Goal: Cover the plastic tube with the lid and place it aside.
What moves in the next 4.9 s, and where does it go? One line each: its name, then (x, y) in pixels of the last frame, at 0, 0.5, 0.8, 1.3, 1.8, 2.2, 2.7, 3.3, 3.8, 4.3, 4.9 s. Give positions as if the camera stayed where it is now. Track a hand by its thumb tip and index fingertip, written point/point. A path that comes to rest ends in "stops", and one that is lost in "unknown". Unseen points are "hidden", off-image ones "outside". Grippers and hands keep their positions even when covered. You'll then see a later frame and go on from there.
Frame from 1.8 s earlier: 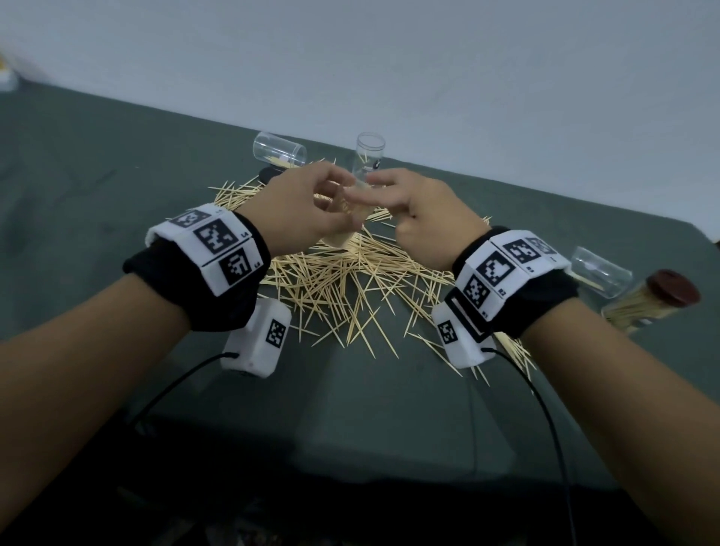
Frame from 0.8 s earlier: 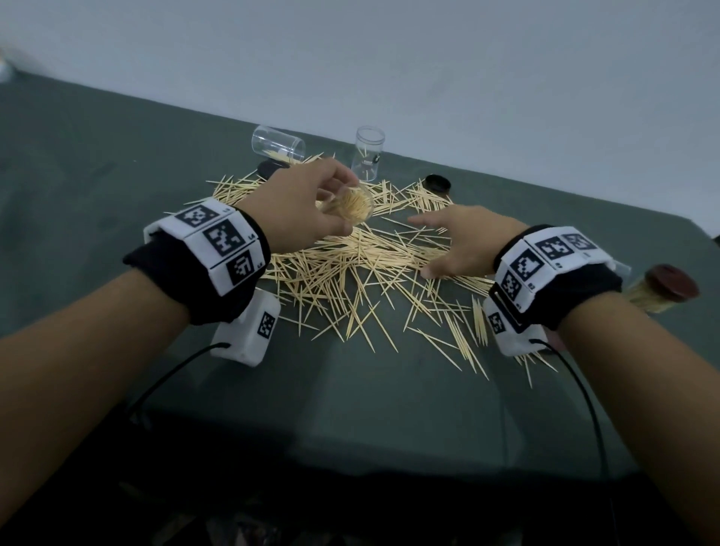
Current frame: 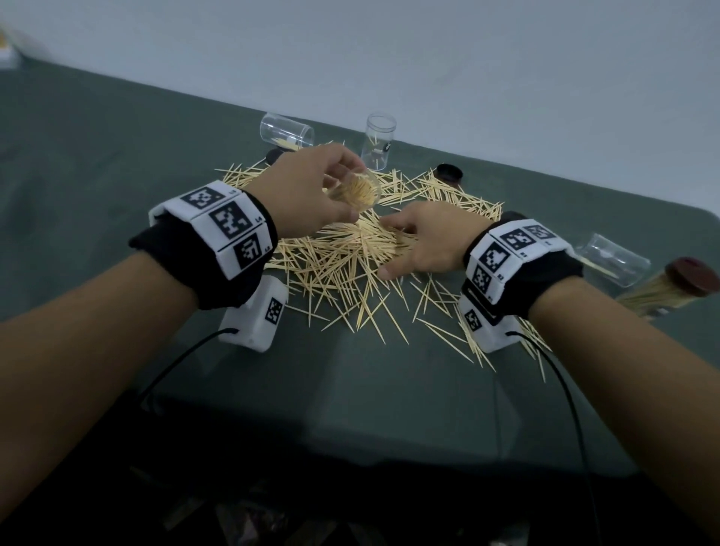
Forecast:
clear plastic tube full of toothpicks: (356, 191) (352, 197) (350, 198) (350, 198) (343, 193) (329, 192) (343, 207) (349, 200) (350, 198) stops
bunch of toothpicks: (379, 234) (373, 234) (375, 235) (378, 233) (393, 227) (404, 203) (382, 202) (364, 199) (366, 196) (379, 192) (388, 183)
left hand: (361, 217)/(365, 170) (358, 221)/(363, 172) (357, 221)/(361, 172) (356, 222)/(361, 173) (348, 216)/(355, 165) (337, 213)/(346, 162) (356, 220)/(365, 174) (362, 216)/(366, 169) (364, 212)/(366, 163) (366, 209)/(365, 158) (372, 216)/(374, 166)
right hand: (375, 271)/(380, 219) (389, 255)/(372, 222) (391, 246)/(378, 224) (397, 241)/(391, 230) (416, 227)/(419, 227) (427, 204)/(427, 208) (398, 202)/(386, 195) (383, 202)/(365, 181) (381, 201)/(365, 178) (376, 201)/(371, 184) (376, 194)/(372, 167)

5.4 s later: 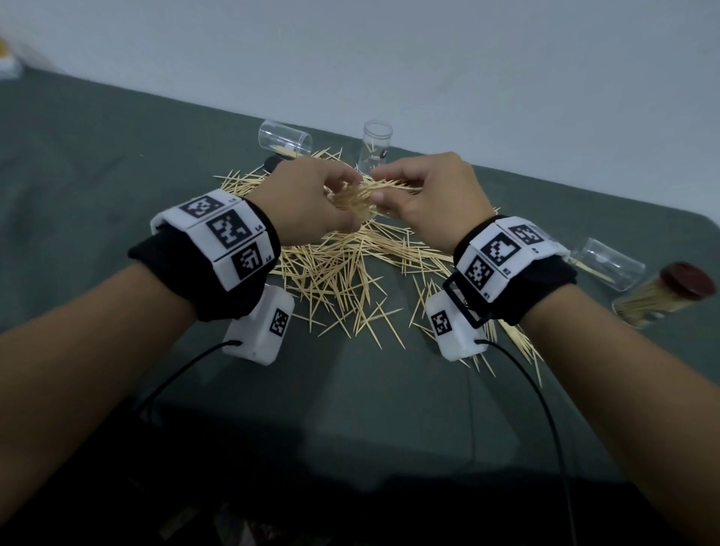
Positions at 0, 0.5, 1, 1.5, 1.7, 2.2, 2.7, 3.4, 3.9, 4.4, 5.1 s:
clear plastic tube full of toothpicks: (350, 202) (343, 201) (342, 201) (334, 203) (341, 207) (354, 217) (351, 215) (345, 211) (344, 201) (352, 205) (357, 205)
bunch of toothpicks: (380, 187) (371, 190) (367, 191) (360, 190) (362, 197) (373, 200) (370, 203) (363, 194) (351, 185) hidden hidden
left hand: (366, 218)/(366, 172) (364, 211)/(355, 171) (366, 212)/(357, 180) (362, 202)/(348, 170) (367, 211)/(357, 178) (376, 225)/(376, 188) (375, 225)/(376, 187) (369, 217)/(364, 180) (366, 209)/(360, 171) (367, 219)/(366, 178) (369, 225)/(370, 179)
right hand: (369, 192)/(368, 172) (379, 204)/(374, 176) (388, 190)/(375, 165) (373, 210)/(362, 176) (375, 201)/(365, 183) (394, 184)/(378, 179) (388, 193)/(374, 189) (386, 187)/(374, 169) (407, 198)/(360, 181) (408, 213)/(353, 191) (414, 205)/(371, 197)

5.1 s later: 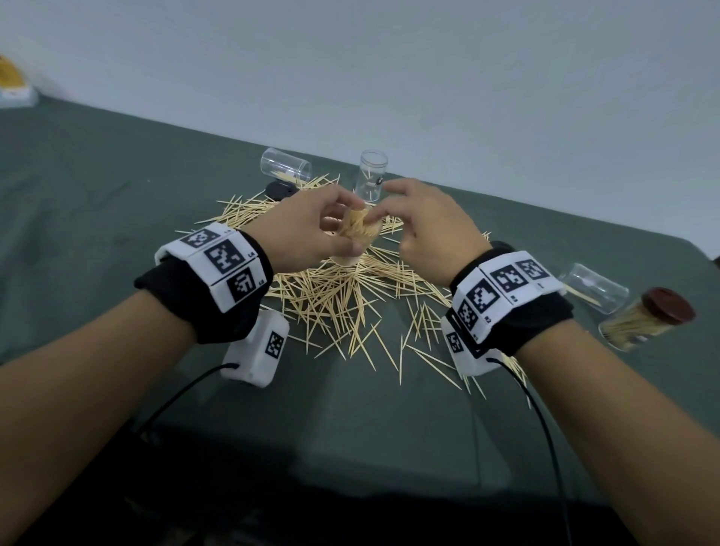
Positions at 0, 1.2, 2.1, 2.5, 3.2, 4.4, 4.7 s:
clear plastic tube full of toothpicks: (353, 233) (358, 235) (527, 308) (521, 309) (467, 273) (442, 252) (450, 254)
dark red lid: hidden hidden (552, 363) (554, 335) (494, 268) (501, 226) (484, 220)
left hand: (365, 252)/(366, 209) (367, 254)/(368, 210) (527, 328)/(529, 283) (521, 325)/(520, 281) (478, 283)/(468, 247) (455, 261)/(440, 227) (464, 260)/(446, 228)
right hand: (407, 233)/(367, 224) (400, 252)/(361, 227) (543, 347)/(539, 324) (546, 353)/(537, 325) (517, 281)/(508, 265) (485, 236)/(485, 212) (478, 227)/(488, 220)

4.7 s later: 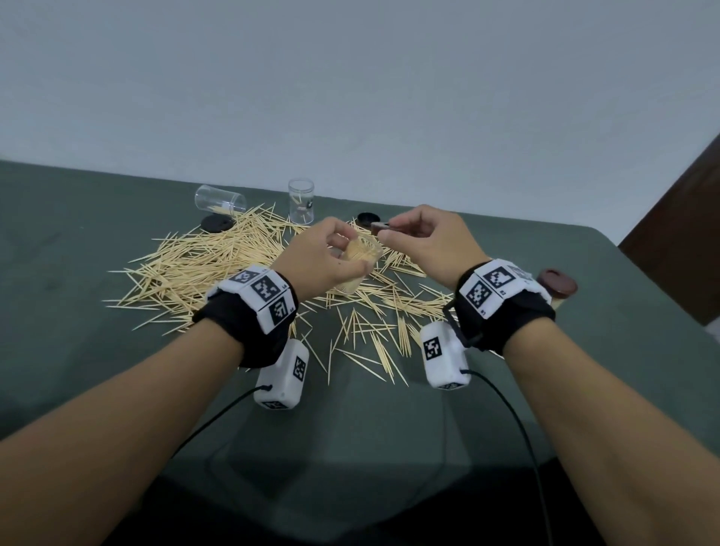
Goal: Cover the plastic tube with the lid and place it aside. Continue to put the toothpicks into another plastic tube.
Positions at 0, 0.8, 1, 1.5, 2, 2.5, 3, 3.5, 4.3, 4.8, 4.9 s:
clear plastic tube full of toothpicks: (358, 260) (357, 247) (369, 241) (388, 234) (497, 224) (532, 257) (512, 271) stops
dark red lid: (382, 227) (367, 215) (376, 212) (393, 202) (513, 194) (545, 232) (520, 247) stops
nearly empty clear plastic tube: (507, 273) (507, 273) (507, 273) (507, 273) (507, 273) (502, 271) (470, 242) (443, 244) (367, 261) (334, 260) (332, 257)
left hand: (374, 264)/(358, 238) (368, 230)/(354, 206) (381, 263)/(365, 206) (390, 272)/(380, 200) (490, 257)/(482, 190) (491, 284)/(497, 254) (471, 245)/(467, 223) (453, 240)/(451, 217) (388, 265)/(382, 233) (354, 268)/(353, 232) (349, 267)/(348, 231)
right hand: (380, 234)/(390, 227) (353, 286)/(368, 208) (367, 282)/(383, 208) (387, 273)/(396, 199) (502, 196)/(516, 177) (528, 239)/(542, 220) (509, 258)/(520, 240) (501, 247)/(519, 216) (496, 334)/(495, 324) (440, 288)/(435, 278) (448, 286)/(448, 276)

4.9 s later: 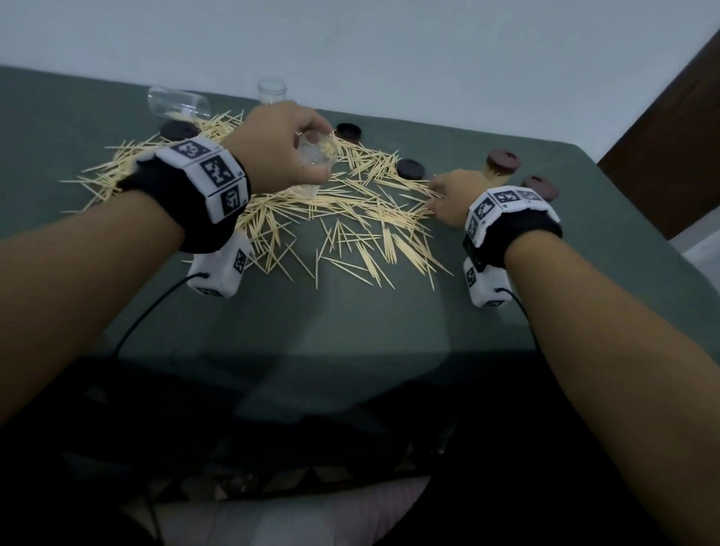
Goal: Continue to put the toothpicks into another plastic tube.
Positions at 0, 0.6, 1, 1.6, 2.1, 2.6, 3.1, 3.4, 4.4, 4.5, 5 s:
nearly empty clear plastic tube: (313, 159) (283, 162) (278, 157) (261, 155) (255, 157) (263, 155) (258, 142) (253, 143) (231, 130) (234, 136) (236, 148)
bunch of toothpicks: hidden hidden hidden hidden hidden hidden (365, 205) (326, 199) (310, 196) (308, 196) (302, 193)
left hand: (332, 170)/(329, 132) (302, 178)/(298, 137) (298, 179)/(295, 135) (282, 174)/(279, 129) (275, 178)/(276, 132) (283, 176)/(283, 130) (277, 167)/(276, 125) (274, 170)/(278, 128) (258, 154)/(264, 114) (258, 159)/(266, 119) (257, 171)/(267, 132)
right hand: (432, 197)/(432, 188) (410, 186)/(388, 197) (400, 272)/(412, 203) (328, 234)/(325, 211) (339, 234)/(327, 235) (371, 238)/(370, 234) (381, 228)/(380, 193) (342, 208)/(331, 183) (323, 213)/(321, 179) (324, 212)/(319, 185) (318, 195)/(312, 180)

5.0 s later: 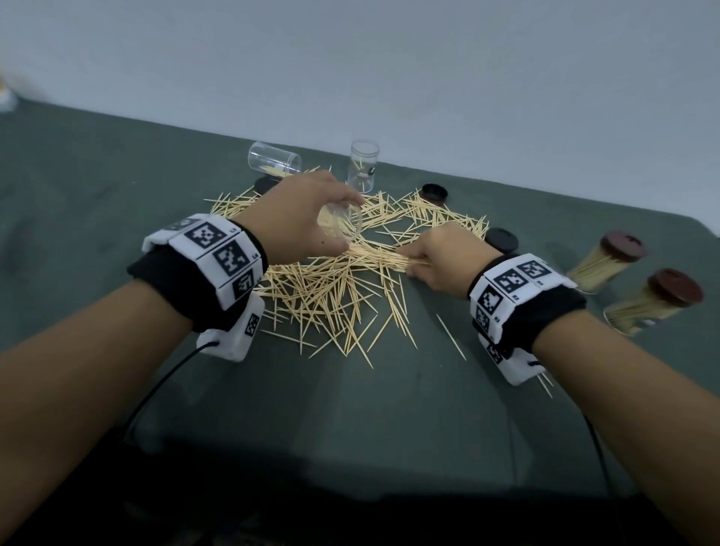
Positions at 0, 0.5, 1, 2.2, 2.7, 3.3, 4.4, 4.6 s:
nearly empty clear plastic tube: (335, 222) (330, 217) (325, 216) (349, 230) (348, 230) (349, 227) (335, 214) (335, 215)
bunch of toothpicks: (386, 260) (398, 254) (395, 237) (378, 240) (377, 234) (376, 223) hidden hidden
left hand: (350, 242)/(364, 202) (343, 246)/(346, 198) (333, 242)/(344, 196) (361, 257)/(368, 209) (363, 258)/(367, 210) (376, 251)/(371, 219) (357, 240)/(346, 200) (359, 242)/(349, 204)
right hand: (405, 265)/(398, 246) (417, 258)/(412, 241) (401, 246)/(391, 229) (379, 248)/(380, 251) (370, 244)/(367, 237) (364, 234)/(358, 215) (381, 316)/(381, 239) (395, 311)/(385, 236)

